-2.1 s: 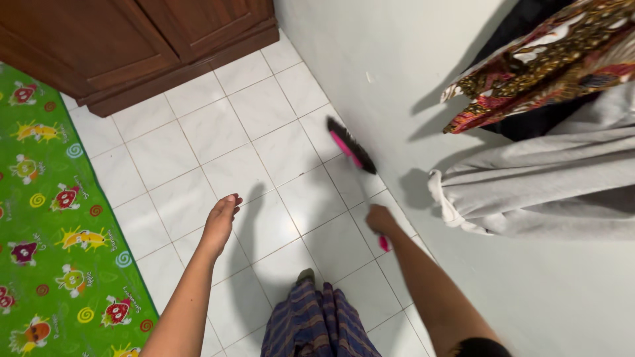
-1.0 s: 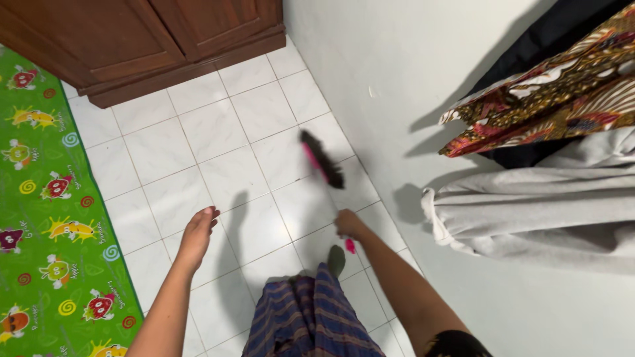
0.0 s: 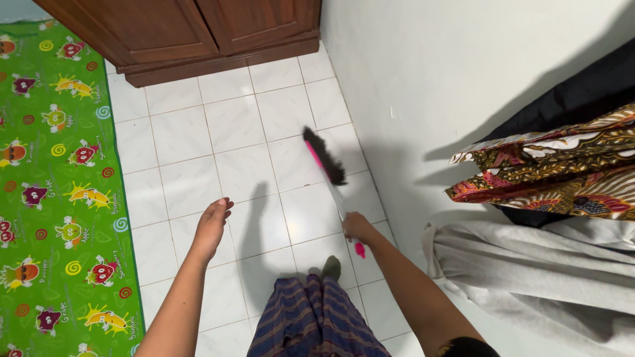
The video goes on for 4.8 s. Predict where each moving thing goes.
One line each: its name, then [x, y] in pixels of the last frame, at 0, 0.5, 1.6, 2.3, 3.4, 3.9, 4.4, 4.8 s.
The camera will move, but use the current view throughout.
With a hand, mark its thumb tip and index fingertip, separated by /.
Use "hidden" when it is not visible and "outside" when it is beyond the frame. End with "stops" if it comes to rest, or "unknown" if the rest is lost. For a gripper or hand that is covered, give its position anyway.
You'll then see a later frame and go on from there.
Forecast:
pink broom with black bristles: [333, 191] [362, 153] [348, 160] [264, 194] [301, 184] [348, 132] [302, 125] [340, 94]
left hand: [222, 201]/[229, 199] [223, 198]/[228, 196] [209, 186]/[216, 184] [181, 212]/[190, 209] [203, 193]/[210, 189] [213, 168]/[219, 170] [201, 121]/[209, 124] [207, 129]/[213, 134]
right hand: [342, 235]/[344, 234] [376, 189]/[377, 191] [365, 199]/[367, 194] [302, 204]/[298, 206] [344, 202]/[337, 197] [356, 174]/[359, 172] [331, 147]/[328, 144] [354, 136]/[356, 131]

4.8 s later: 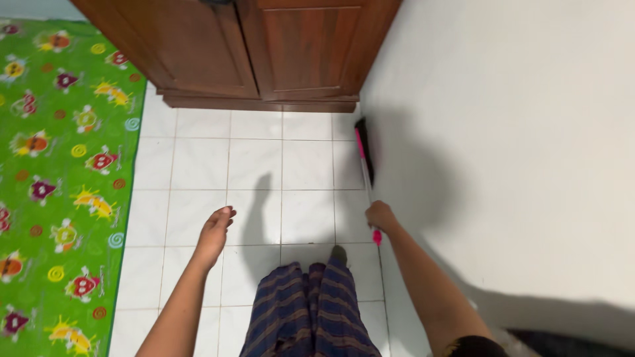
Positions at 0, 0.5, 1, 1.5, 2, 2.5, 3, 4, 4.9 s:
pink broom with black bristles: [367, 181] [308, 170] [362, 140] [297, 183] [309, 134] [275, 165] [243, 137] [242, 105] [227, 125]
left hand: [227, 210]/[231, 208] [215, 195]/[219, 195] [218, 212]/[221, 215] [200, 220]/[202, 222] [199, 208]/[206, 209] [157, 232]/[167, 233] [149, 223]/[160, 223] [166, 220]/[175, 225] [167, 241]/[176, 240]
right hand: [371, 228]/[374, 222] [341, 193]/[332, 188] [375, 166]/[378, 166] [324, 200]/[322, 201] [343, 148]/[338, 146] [303, 186]/[303, 187] [281, 142]/[277, 140] [277, 109]/[275, 111] [265, 117]/[257, 115]

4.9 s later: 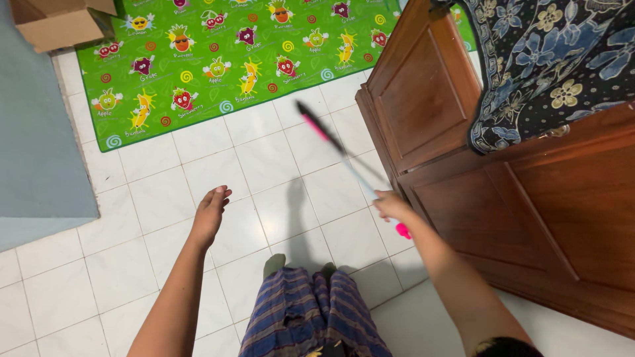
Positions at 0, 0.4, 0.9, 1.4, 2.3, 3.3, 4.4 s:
pink broom with black bristles: [352, 171] [360, 198] [278, 201] [326, 200] [200, 244] [232, 202] [271, 193]
left hand: [220, 188]/[226, 187] [213, 204]/[218, 203] [169, 242]/[177, 236] [148, 261]/[158, 255] [78, 311]/[96, 299] [100, 273]/[117, 263] [186, 233]/[193, 230]
right hand: [374, 204]/[374, 193] [367, 239]/[368, 233] [304, 217]/[306, 219] [340, 240]/[343, 239] [242, 254]/[240, 255] [271, 217]/[268, 214] [305, 204]/[301, 200]

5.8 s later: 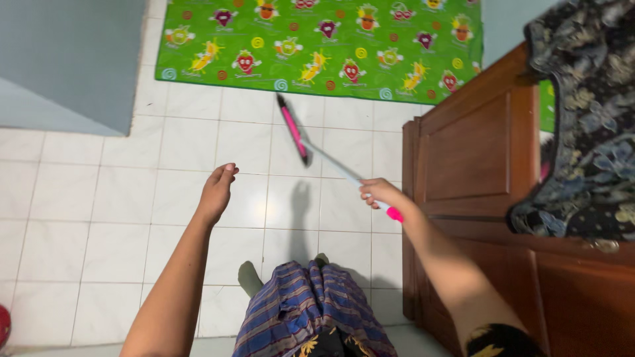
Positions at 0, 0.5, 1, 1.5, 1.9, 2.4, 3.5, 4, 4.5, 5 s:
pink broom with black bristles: [328, 161] [382, 184] [324, 174] [409, 145] [369, 140] [343, 100] [323, 113] [327, 166] [282, 179] [293, 268]
left hand: [231, 166]/[233, 165] [239, 174]/[241, 174] [249, 167]/[248, 167] [253, 145]/[253, 148] [252, 111]/[252, 119] [234, 87]/[236, 96] [215, 158]/[218, 161] [212, 202]/[215, 203] [210, 227]/[213, 224] [206, 283]/[211, 277]
right hand: [362, 190]/[356, 183] [378, 222]/[382, 219] [357, 200]/[352, 194] [410, 170]/[410, 173] [367, 163]/[366, 164] [372, 126]/[370, 122] [353, 134]/[352, 135] [339, 187]/[339, 190] [330, 187]/[322, 186] [320, 239]/[311, 239]

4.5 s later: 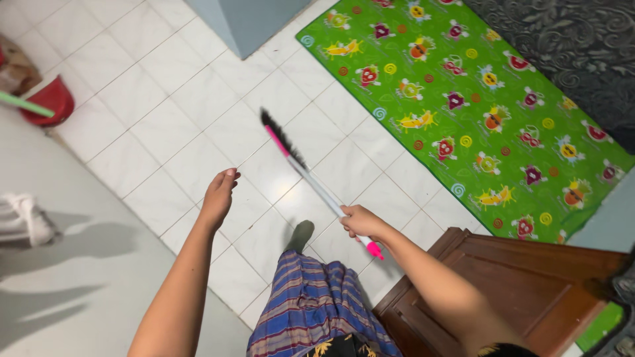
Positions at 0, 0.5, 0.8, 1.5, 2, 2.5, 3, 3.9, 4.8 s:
pink broom with black bristles: [313, 183] [261, 256] [277, 206] [232, 207] [243, 197] [224, 190] [225, 239] [287, 199] [371, 174]
left hand: [231, 171]/[236, 171] [193, 208]/[200, 207] [170, 221]/[180, 217] [143, 204]/[157, 201] [116, 235]/[131, 230] [111, 220]/[126, 215] [112, 221]/[127, 215] [150, 189]/[165, 186] [208, 150]/[218, 150]
right hand: [342, 222]/[337, 216] [300, 254]/[295, 247] [305, 211]/[309, 213] [275, 213]/[272, 206] [271, 199]/[274, 202] [257, 196]/[256, 192] [260, 238]/[261, 237] [332, 208]/[328, 201] [401, 214]/[401, 205]

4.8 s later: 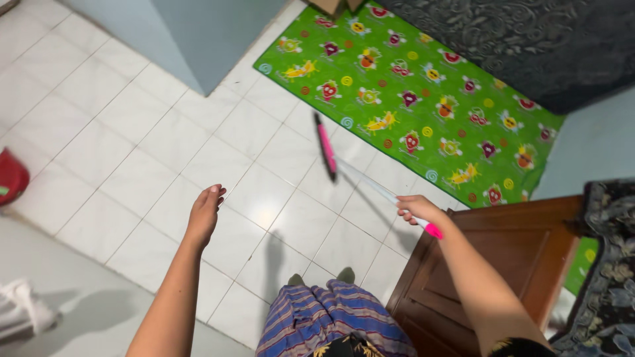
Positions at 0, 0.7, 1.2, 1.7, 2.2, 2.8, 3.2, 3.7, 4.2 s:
pink broom with black bristles: [362, 178] [348, 192] [442, 167] [422, 188] [346, 142] [390, 131] [363, 126] [446, 129] [456, 111]
left hand: [214, 188]/[220, 186] [285, 152]/[282, 154] [349, 122]/[344, 126] [353, 103]/[348, 111] [315, 85]/[312, 92] [272, 103]/[272, 111] [297, 90]/[293, 99] [364, 75]/[356, 84] [408, 57]/[399, 67]
right hand: [399, 206]/[395, 199] [364, 216]/[364, 220] [450, 203]/[448, 197] [415, 218]/[416, 216] [376, 170]/[370, 168] [397, 164]/[396, 160] [397, 148]/[390, 147] [442, 156]/[443, 157] [472, 146]/[470, 143]

